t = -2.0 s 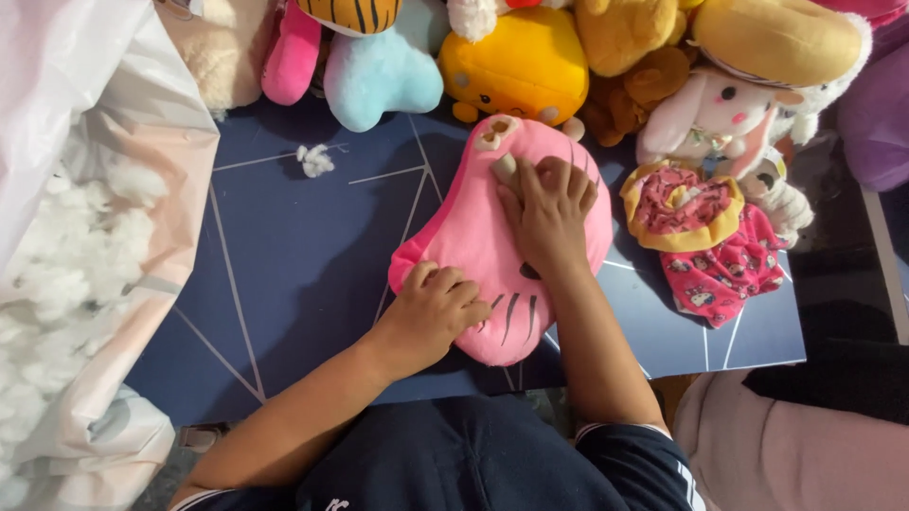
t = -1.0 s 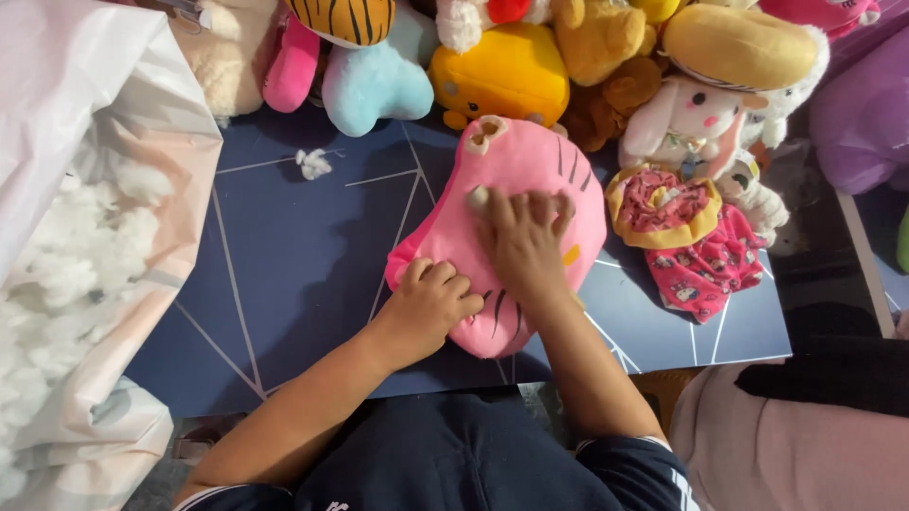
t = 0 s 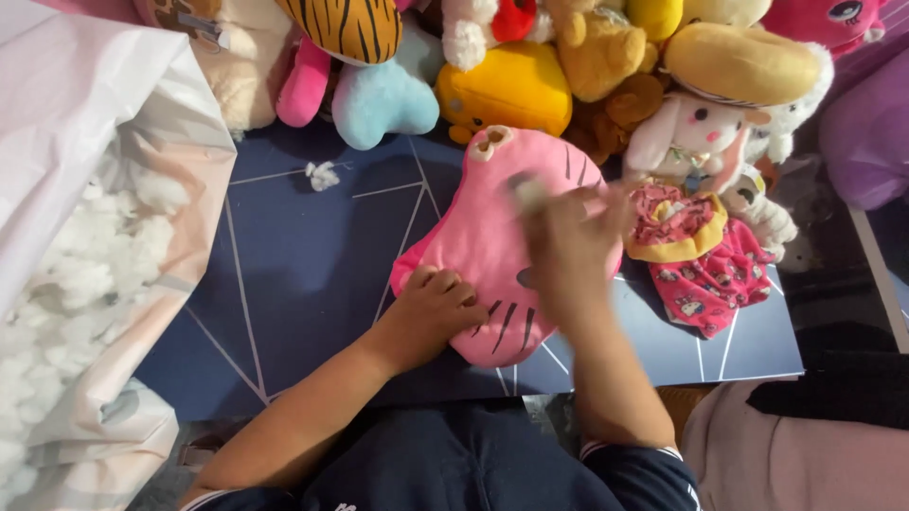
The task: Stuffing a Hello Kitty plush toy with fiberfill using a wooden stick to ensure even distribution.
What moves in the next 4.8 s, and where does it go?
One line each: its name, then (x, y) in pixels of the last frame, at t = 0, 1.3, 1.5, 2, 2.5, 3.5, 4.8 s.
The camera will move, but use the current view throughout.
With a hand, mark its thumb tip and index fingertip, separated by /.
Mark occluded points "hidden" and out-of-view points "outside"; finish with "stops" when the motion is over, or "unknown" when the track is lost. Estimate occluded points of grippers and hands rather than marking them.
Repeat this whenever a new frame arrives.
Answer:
wooden stick: (560, 244) (513, 270) (526, 230) (554, 183) (525, 268) (525, 282) (531, 265)
left hand: (471, 311)/(476, 318) (454, 321)/(465, 318) (454, 317)/(462, 316) (445, 314)/(464, 312) (444, 320)/(467, 315) (445, 322)/(466, 322) (435, 320)/(461, 325)
right hand: (549, 215)/(564, 184) (458, 248)/(462, 206) (485, 206)/(498, 176) (530, 150)/(549, 137) (475, 241)/(483, 207) (479, 243)/(482, 206) (490, 225)/(494, 202)

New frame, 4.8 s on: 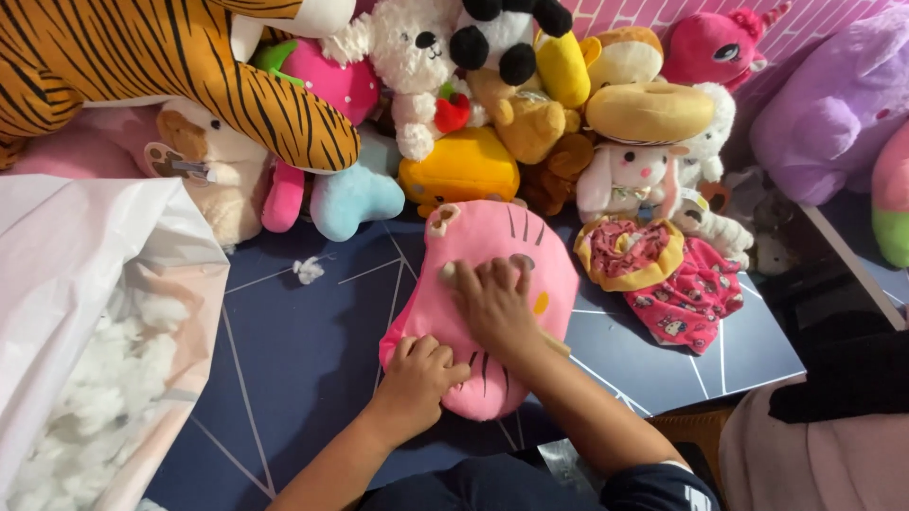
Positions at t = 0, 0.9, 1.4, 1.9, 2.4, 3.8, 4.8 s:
pink Hello Kitty plush: (486, 305) (488, 303) (477, 307) (487, 305) (475, 312) (432, 327) (422, 330)
wooden stick: (507, 312) (517, 310) (508, 242) (519, 316) (512, 258) (485, 281) (475, 240)
left hand: (431, 381)/(456, 381) (448, 385)/(460, 379) (434, 379)/(466, 369) (441, 385)/(462, 374) (425, 381)/(459, 374) (399, 402)/(422, 387) (392, 401)/(417, 386)
right hand: (463, 283)/(463, 263) (485, 283)/(481, 251) (479, 215)/(487, 211) (470, 288)/(465, 254) (477, 230)/(487, 229) (449, 268)/(445, 233) (437, 218)/(446, 203)

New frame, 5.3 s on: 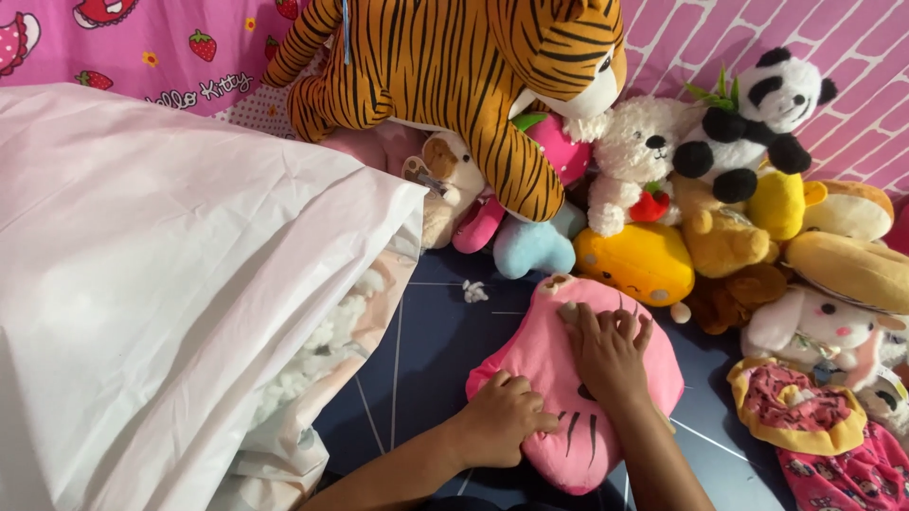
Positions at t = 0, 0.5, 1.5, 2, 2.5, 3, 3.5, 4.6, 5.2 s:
pink Hello Kitty plush: (578, 379) (571, 383) (571, 383) (581, 376) (576, 373) (607, 385) (580, 388) (583, 387) (574, 378)
wooden stick: (614, 362) (649, 326) (626, 330) (643, 377) (636, 339) (738, 386) (609, 410) (593, 421) (623, 349)
left hand: (514, 432)/(550, 427) (514, 433)/(546, 431) (511, 435)/(544, 425) (513, 399)/(466, 336) (524, 402)/(479, 345) (529, 441)/(527, 404) (512, 449)/(542, 472) (502, 446)/(537, 461) (517, 437)/(544, 455)
right hand: (574, 330)/(585, 305) (626, 293)/(631, 286) (597, 293)/(603, 293) (609, 344)/(615, 316) (602, 300)/(608, 303) (760, 340)/(749, 318) (556, 372)/(568, 342) (540, 390)/(548, 356) (592, 314)/(605, 301)

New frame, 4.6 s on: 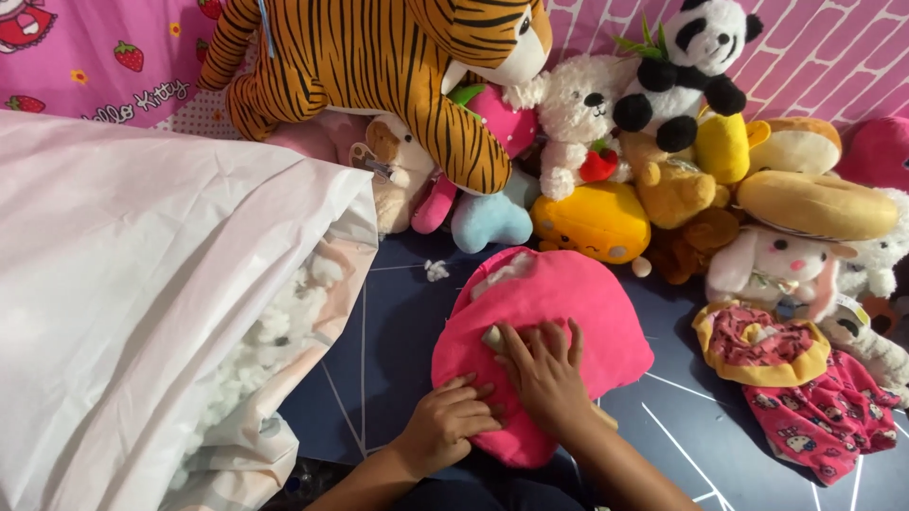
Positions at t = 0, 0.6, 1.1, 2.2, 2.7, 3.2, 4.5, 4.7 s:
wooden stick: (551, 379) (581, 308) (633, 297) (615, 290) (551, 366) (582, 297) (580, 306) (600, 297)
left hand: (468, 415)/(500, 424) (481, 404)/(506, 417) (463, 411)/(508, 412) (471, 385)/(499, 389) (470, 393)/(497, 396) (461, 389)/(500, 386) (470, 392)/(501, 392) (465, 395)/(501, 396)
right hand: (500, 357)/(503, 322) (547, 277)/(561, 264) (614, 264)/(626, 246) (594, 253)/(608, 255) (500, 340)/(506, 309) (551, 263)/(563, 261) (553, 273)/(560, 259) (578, 260)/(584, 258)

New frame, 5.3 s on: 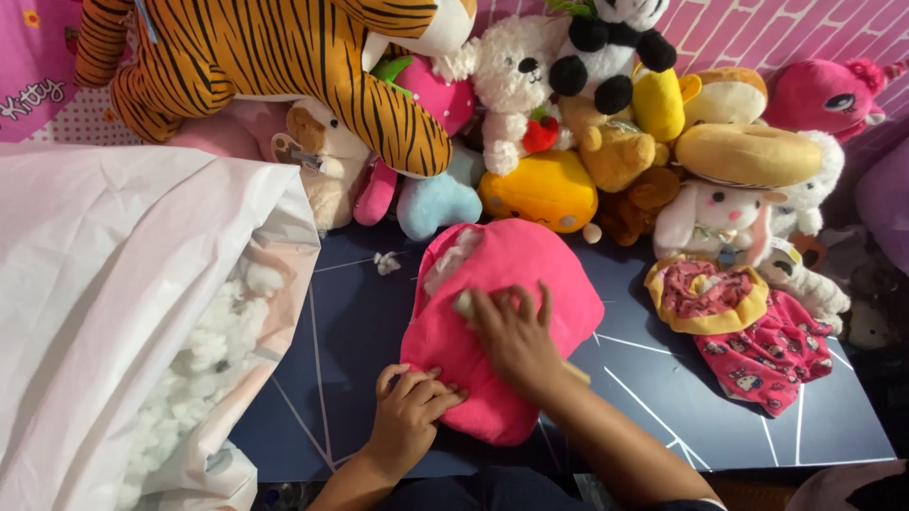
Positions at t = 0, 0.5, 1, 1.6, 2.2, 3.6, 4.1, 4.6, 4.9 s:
wooden stick: (524, 341) (562, 289) (573, 298) (573, 298) (572, 297) (535, 286) (561, 292) (541, 312) (550, 280)
left hand: (432, 390)/(461, 396) (443, 414)/(469, 384) (396, 271)/(392, 243) (441, 308)/(441, 316) (453, 304)/(437, 324) (493, 357)/(488, 348) (490, 366)/(485, 359) (494, 361)/(488, 357) (494, 357)/(488, 355)
right hand: (472, 320)/(475, 287) (536, 256)/(544, 236) (545, 267)/(561, 241) (545, 268)/(560, 243) (543, 267)/(557, 242) (493, 259)/(502, 239) (521, 258)/(529, 237) (492, 293)/(497, 265) (509, 252)/(519, 236)

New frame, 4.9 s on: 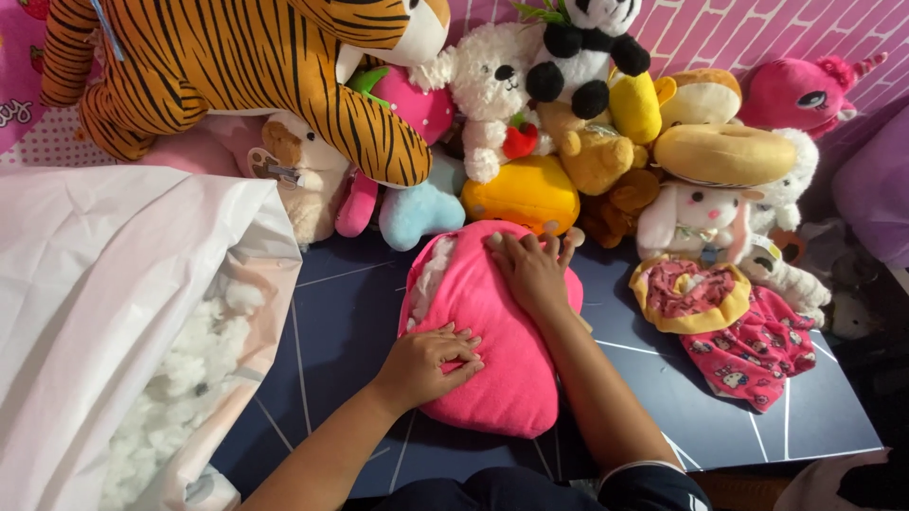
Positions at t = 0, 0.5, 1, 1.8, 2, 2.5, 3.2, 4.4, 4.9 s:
pink Hello Kitty plush: (487, 326) (481, 334) (488, 317) (481, 327) (488, 324) (485, 319) (489, 328) (487, 331) (466, 311)
wooden stick: (537, 284) (549, 294) (522, 321) (548, 269) (524, 343) (527, 282) (532, 340) (576, 309) (629, 297)
left hand: (481, 364)/(475, 362) (480, 371)/(471, 371) (478, 361)/(471, 363) (474, 371)/(464, 372) (475, 369)/(462, 373) (475, 363)/(468, 365) (473, 368)/(462, 369) (463, 354)/(384, 286) (459, 396)/(484, 372)
right hand: (495, 257)/(504, 240) (514, 269)/(524, 246) (471, 303)/(474, 272) (517, 239)/(530, 224) (474, 322)/(476, 284) (480, 258)/(489, 234) (479, 312)/(484, 280) (559, 282)/(574, 260) (624, 270)/(659, 252)

